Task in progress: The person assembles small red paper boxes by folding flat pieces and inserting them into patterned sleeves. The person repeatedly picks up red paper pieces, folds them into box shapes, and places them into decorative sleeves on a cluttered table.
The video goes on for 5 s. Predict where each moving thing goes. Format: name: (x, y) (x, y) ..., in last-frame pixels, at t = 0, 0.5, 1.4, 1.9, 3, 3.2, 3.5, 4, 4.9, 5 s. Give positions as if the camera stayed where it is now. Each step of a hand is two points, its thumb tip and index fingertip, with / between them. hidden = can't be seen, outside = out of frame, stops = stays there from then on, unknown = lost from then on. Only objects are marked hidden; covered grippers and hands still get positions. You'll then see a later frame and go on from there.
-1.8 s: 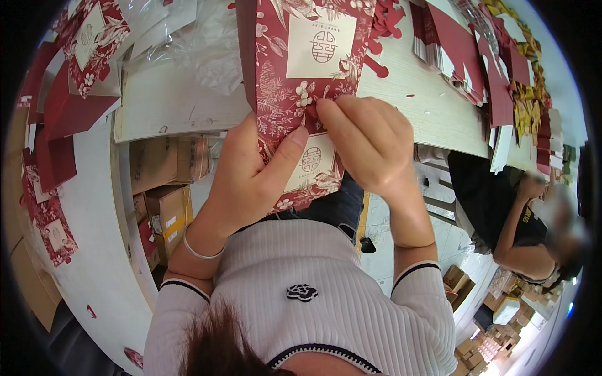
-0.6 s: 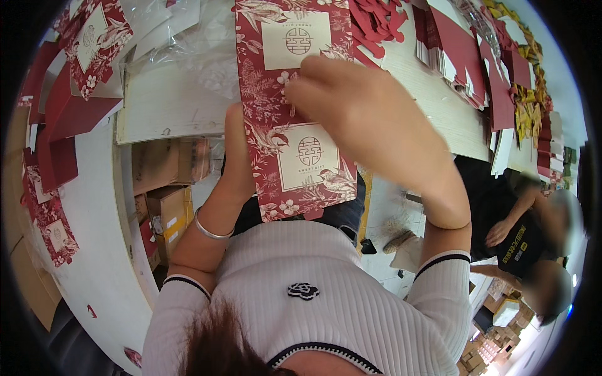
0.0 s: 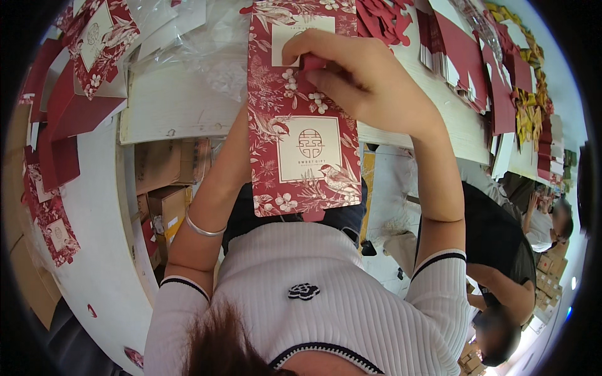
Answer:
red floral paper gift box: (303, 105) (346, 69) (528, 71) (532, 88) stops
red floral paper gift box: hidden hidden (454, 46) (449, 47) outside (416, 12) (350, 21) (350, 34) outside outside
red paper handle strip: (313, 68) (311, 8) hidden hidden hidden hidden hidden hidden hidden hidden
left hand: (305, 118)/(307, 92) (287, 71)/(294, 36) (328, 36)/(329, 39) (344, 77)/(347, 88) (371, 31)/outside (410, 48)/outside (364, 30)/outside (368, 25)/outside outside unknown
right hand: (323, 73)/(295, 59) outside (495, 47)/(490, 41) (426, 12)/(439, 14) outside outside (386, 12)/(395, 12) unknown

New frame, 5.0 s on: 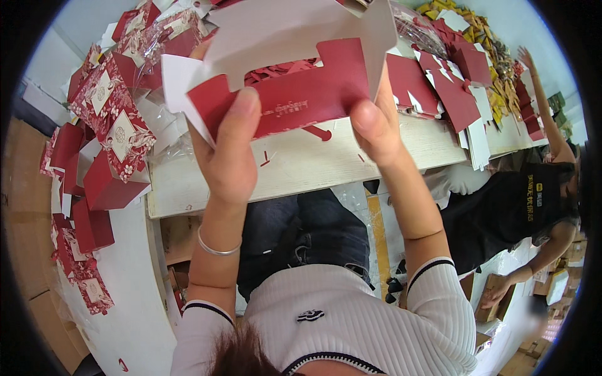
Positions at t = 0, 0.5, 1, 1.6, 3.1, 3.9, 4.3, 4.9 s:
red floral paper gift box: (282, 80) (315, 116) (300, 115) (297, 121) (253, 189) (247, 158) (250, 166) (251, 139)
left hand: (235, 99)/(218, 49) (266, 129)/(249, 51) (253, 129)/(259, 115) (246, 135)/(256, 122) (205, 191)/(218, 162) (211, 149)/(230, 133) (240, 182)/(238, 163) (244, 149)/(248, 142)
right hand: (335, 106)/(340, 22) (391, 153)/(380, 36) (343, 119)/(344, 60) (351, 122)/(327, 120) (276, 277)/(276, 260) (273, 166)/(253, 156) (282, 181)/(260, 166) (292, 76)/(286, 66)

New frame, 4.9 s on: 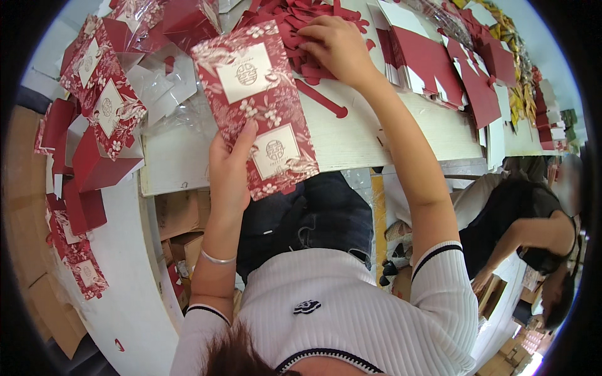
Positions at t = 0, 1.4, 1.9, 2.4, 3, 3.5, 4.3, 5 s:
red floral paper gift box: (259, 111) (246, 116) (246, 116) (246, 116) (253, 121) (264, 124) (262, 130) (267, 125)
red paper handle strip: hidden (260, 142) (263, 158) (286, 175) (271, 115) (273, 111) (270, 113) (280, 97)
left hand: (249, 123)/(255, 114) (274, 166)/(243, 127) (288, 166)/(261, 139) (297, 181)/(284, 170) (258, 142)/(260, 131) unknown
right hand: (308, 43)/(303, 32) (273, 149)/(267, 137) (278, 160)/(268, 162) (294, 185)/(286, 173) (286, 118)/(275, 108) (290, 119)/(276, 106) (280, 110)/(270, 107) (275, 107)/(266, 100)

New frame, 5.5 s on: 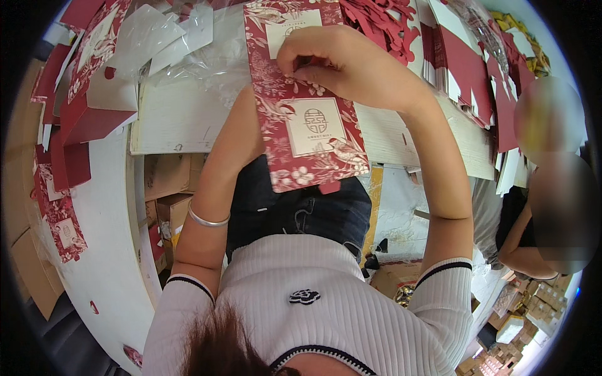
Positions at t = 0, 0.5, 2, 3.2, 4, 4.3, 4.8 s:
red floral paper gift box: (303, 94) (306, 89) (521, 54) stops
red floral paper gift box: hidden hidden (445, 53) (334, 77) (404, 104) (326, 72) (352, 104)
red paper handle strip: (309, 64) (303, 48) hidden hidden hidden hidden hidden
left hand: (307, 102)/(305, 84) (259, 87)/(275, 63) (280, 72)/(294, 73) (193, 46)/(259, 12) (329, 265)/outside (303, 132)/outside (299, 111)/(303, 7)
right hand: (301, 71)/(289, 64) (290, 27)/(282, 18) (445, 25)/(456, 29) outside outside (474, 63)/outside (396, 95)/(433, 38)

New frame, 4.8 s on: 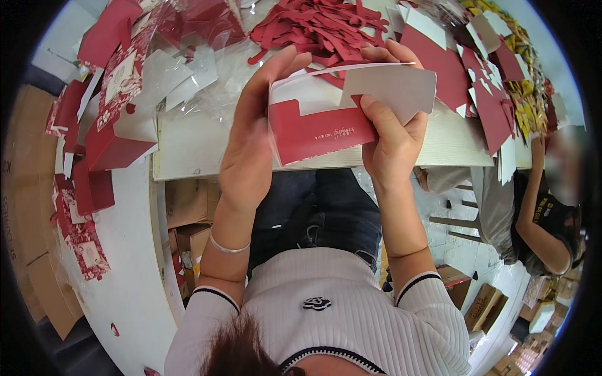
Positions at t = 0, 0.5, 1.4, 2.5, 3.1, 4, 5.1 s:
red floral paper gift box: (329, 113) (308, 116) (307, 108) (280, 85) (309, 146) stops
red paper handle strip: hidden hidden hidden hidden hidden (372, 70) (323, 135)
left hand: (286, 121)/(281, 47) (269, 114)/(262, 75) (295, 110)/(293, 81) (287, 142)/(205, 82) (284, 134)/(279, 111) (332, 124)/(315, 69) (314, 145)/(315, 126)
right hand: (368, 100)/(387, 46) (403, 105)/(346, 58) (329, 113)/(329, 78) (328, 137)/(337, 85) (381, 51)/(370, 44) (394, 29)/(376, 14) (328, 153)/(332, 151)

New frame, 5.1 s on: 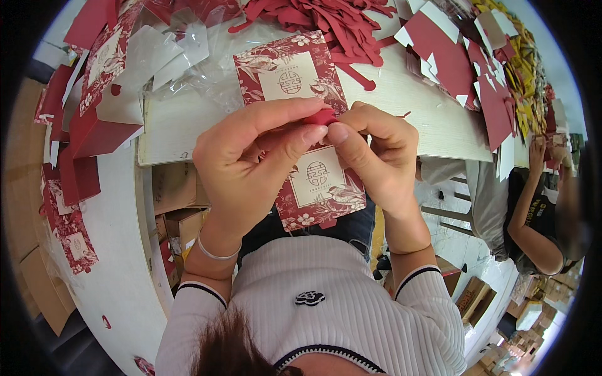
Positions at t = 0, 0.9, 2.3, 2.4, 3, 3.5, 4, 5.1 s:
red floral paper gift box: (301, 132) (296, 131) (318, 132) (312, 132) (316, 131) (322, 110) (342, 13) hidden
red paper handle strip: (322, 118) (305, 126) (339, 105) (338, 105) (317, 97) (322, 54) (328, 28) hidden
left hand: (312, 128)/(313, 107) (280, 144)/(293, 138) (289, 139)/(310, 129) (292, 137)/(308, 131) (311, 137)/(323, 126) (294, 109)/(302, 83) outside (305, 81)/(309, 84)
right hand: (327, 138)/(330, 136) (324, 130)/(319, 121) (324, 116)/(319, 109) (319, 122)/(313, 109) (320, 101)/(302, 89) (348, 22)/(332, 5) (432, 141)/(421, 27) (343, 16)/outside

